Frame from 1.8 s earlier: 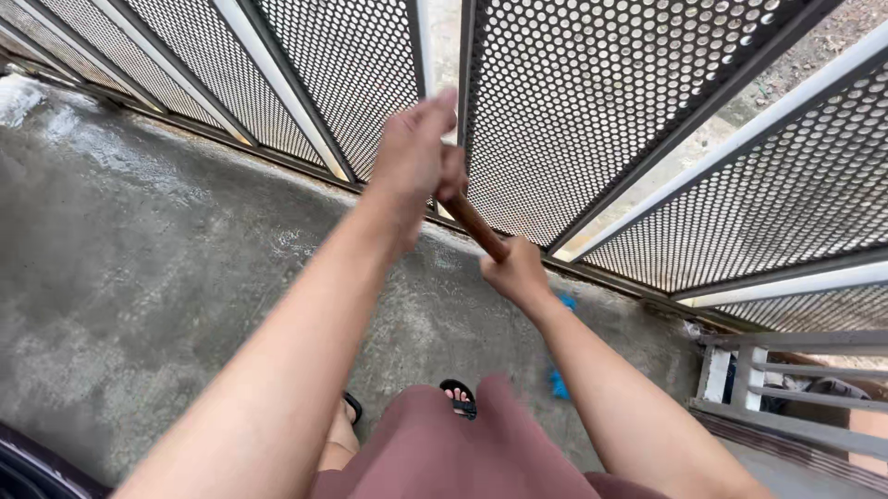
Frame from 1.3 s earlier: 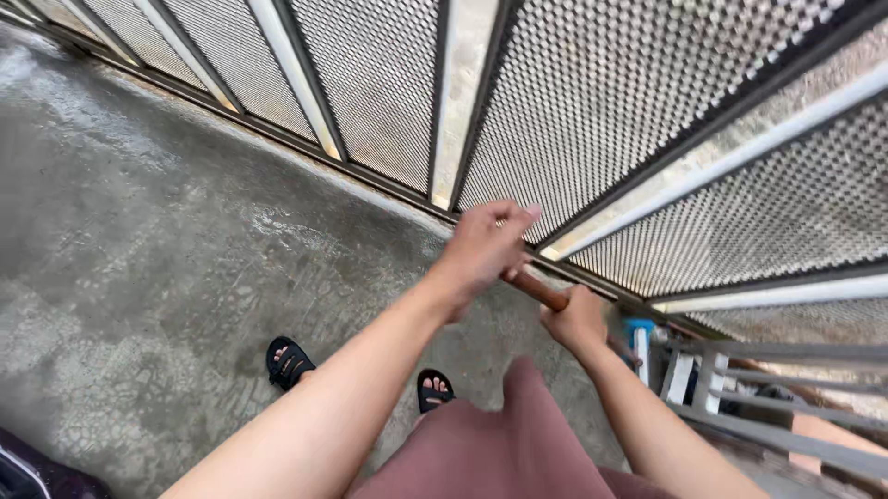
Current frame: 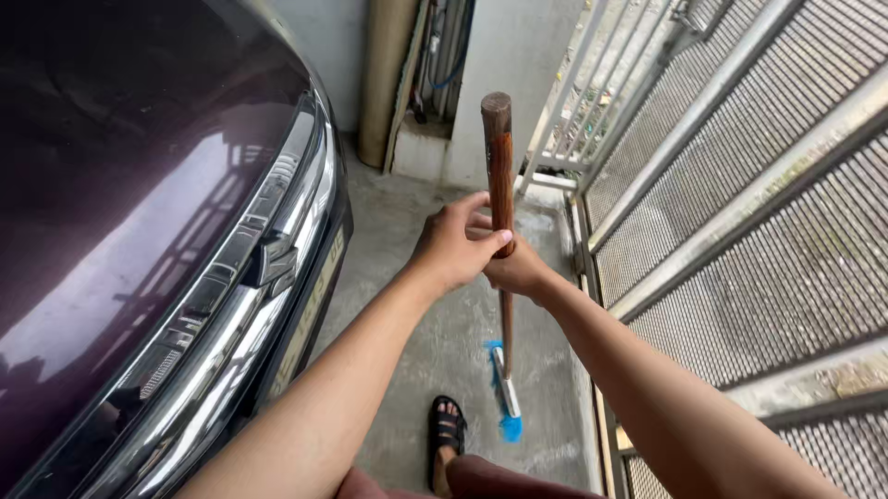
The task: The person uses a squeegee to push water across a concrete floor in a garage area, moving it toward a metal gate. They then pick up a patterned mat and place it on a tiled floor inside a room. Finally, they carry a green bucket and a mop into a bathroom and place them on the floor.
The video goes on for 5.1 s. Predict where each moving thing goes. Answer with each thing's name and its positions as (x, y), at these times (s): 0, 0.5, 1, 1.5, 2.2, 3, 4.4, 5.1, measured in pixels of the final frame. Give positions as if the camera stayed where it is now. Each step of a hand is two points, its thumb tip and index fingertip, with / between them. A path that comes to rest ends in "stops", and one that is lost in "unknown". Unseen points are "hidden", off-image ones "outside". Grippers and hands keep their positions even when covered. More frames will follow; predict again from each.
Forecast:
blue floor brush with wooden handle: (505, 277) (472, 84) outside outside outside outside outside hidden
left hand: (506, 235)/(494, 200) (485, 57)/(474, 32) outside outside outside outside outside (600, 82)/(614, 84)
right hand: (472, 258)/(470, 247) (453, 99)/(449, 88) (399, 21)/(400, 17) outside outside outside outside (596, 94)/(605, 100)

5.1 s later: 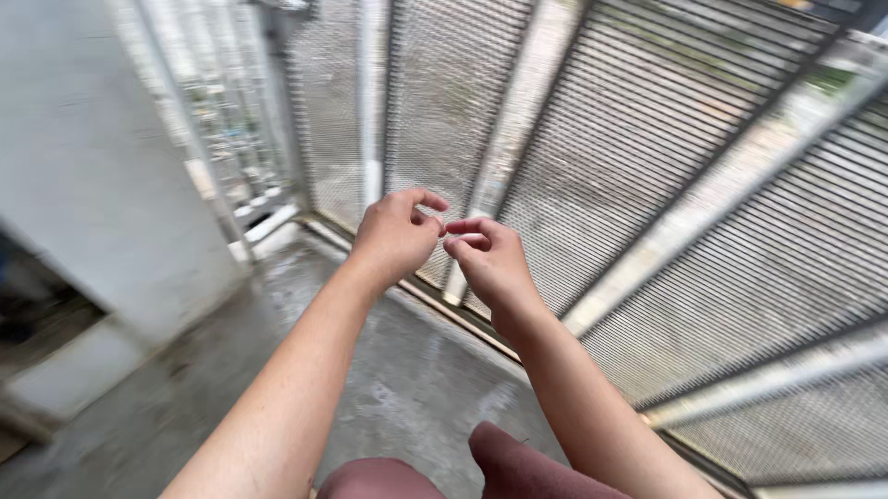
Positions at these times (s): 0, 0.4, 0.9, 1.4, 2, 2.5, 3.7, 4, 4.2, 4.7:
left hand: (431, 222)/(439, 207) (791, 362)/(793, 353) outside outside outside unknown
right hand: (446, 241)/(445, 229) (789, 390)/(780, 374) outside outside outside unknown

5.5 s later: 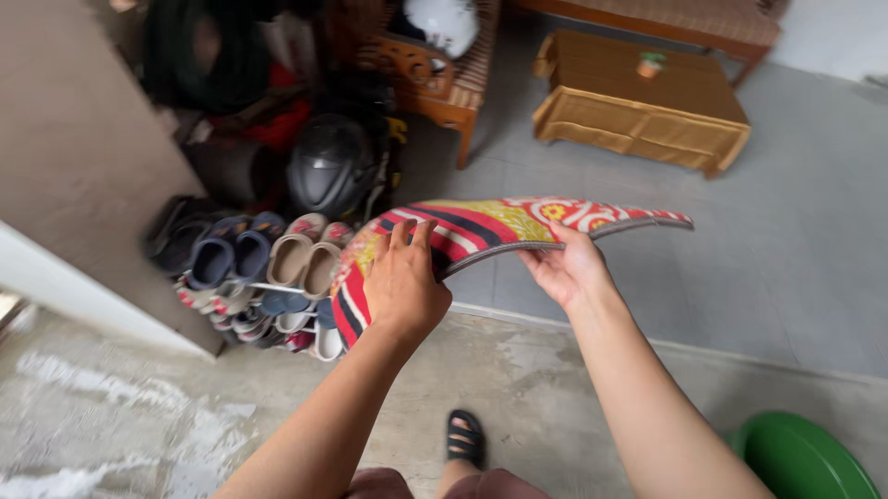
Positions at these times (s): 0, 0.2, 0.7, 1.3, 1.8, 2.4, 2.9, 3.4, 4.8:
red and yellow patterned mat: (493, 225) (612, 262) (710, 333) (701, 228) (656, 229) (659, 203) (659, 203) (609, 228) (611, 270)
left hand: (426, 285)/(431, 224) (510, 278)/(522, 263) (659, 287)/(668, 282) (663, 189)/(672, 189) (628, 248)/(637, 235) (703, 265)/(702, 251) (660, 281)/(653, 267) (604, 290)/(599, 278) (592, 310)/(588, 301)
right hand: (554, 219)/(534, 217) (656, 262)/(635, 258) (777, 315)/(764, 318) (751, 206)/(746, 209) (712, 294)/(705, 298) (719, 261)/(713, 260) (661, 267)/(656, 265) (607, 268)/(603, 263) (605, 337)/(600, 316)

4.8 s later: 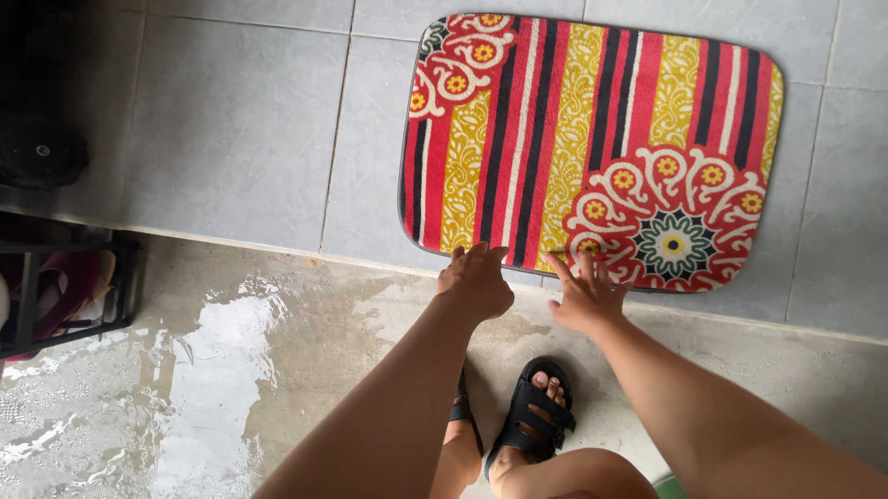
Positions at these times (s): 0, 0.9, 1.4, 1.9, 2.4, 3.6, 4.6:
green plastic bucket: (669, 488) (669, 488) (669, 488) outside outside outside outside
left hand: (492, 289)/(501, 252) (656, 454)/(666, 401) outside outside outside unknown
right hand: (552, 305)/(553, 255) outside outside outside outside unknown

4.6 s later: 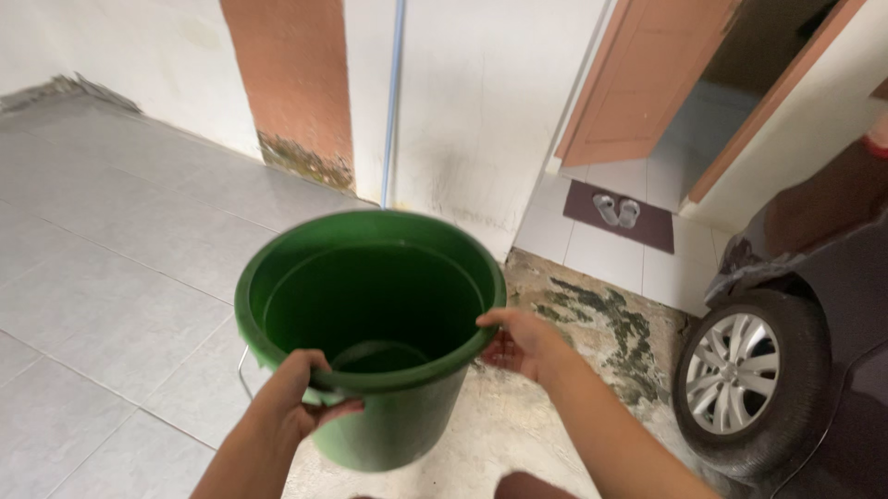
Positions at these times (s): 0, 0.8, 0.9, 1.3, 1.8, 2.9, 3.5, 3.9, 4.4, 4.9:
green plastic bucket: (372, 326) (373, 186) (359, 181) (322, 154) (321, 136) (319, 145) (281, 182) (280, 220) (344, 182) (493, 165)
mop with light blue handle and green head: (393, 104) (393, 104) (393, 104) (393, 104) (393, 104) (323, 17) outside outside (402, 13) (585, 48)
left hand: (328, 364)/(327, 372) (375, 182)/(368, 202) (364, 172)/(357, 194) (327, 149)/(319, 161) (326, 133)/(324, 144) (328, 143)/(323, 159) (289, 181)/(280, 201) (282, 208)/(254, 247) (341, 190)/(340, 202) (481, 166)/(472, 168)
right hand: (482, 319)/(485, 324) (440, 132)/(445, 138) (423, 125)/(428, 133) (397, 92)/(400, 99) (393, 72)/(402, 73) (318, 16)/(330, 31) outside outside outside (577, 14)/(593, 33)

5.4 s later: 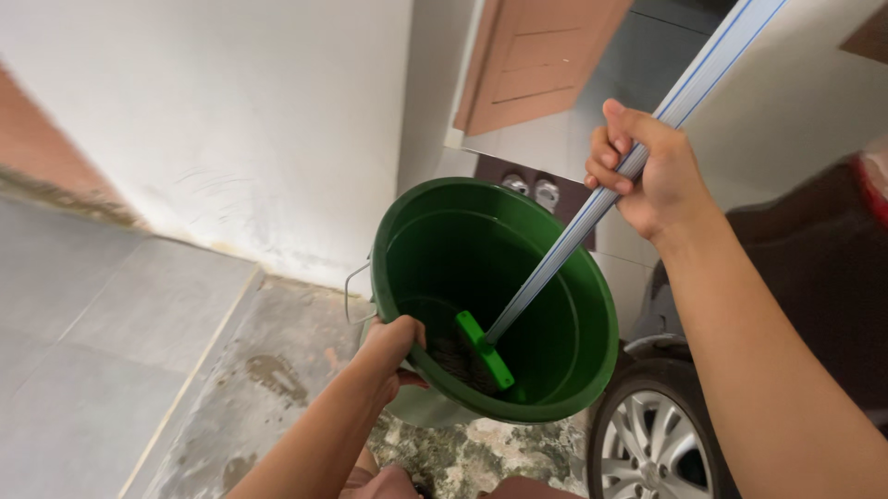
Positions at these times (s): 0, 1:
green plastic bucket: (488, 302) (545, 134)
mop with light blue handle and green head: (622, 177) (683, 20)
left hand: (419, 337)/(407, 316) (493, 137)/(494, 132)
right hand: (616, 110)/(636, 149) outside/(702, 9)

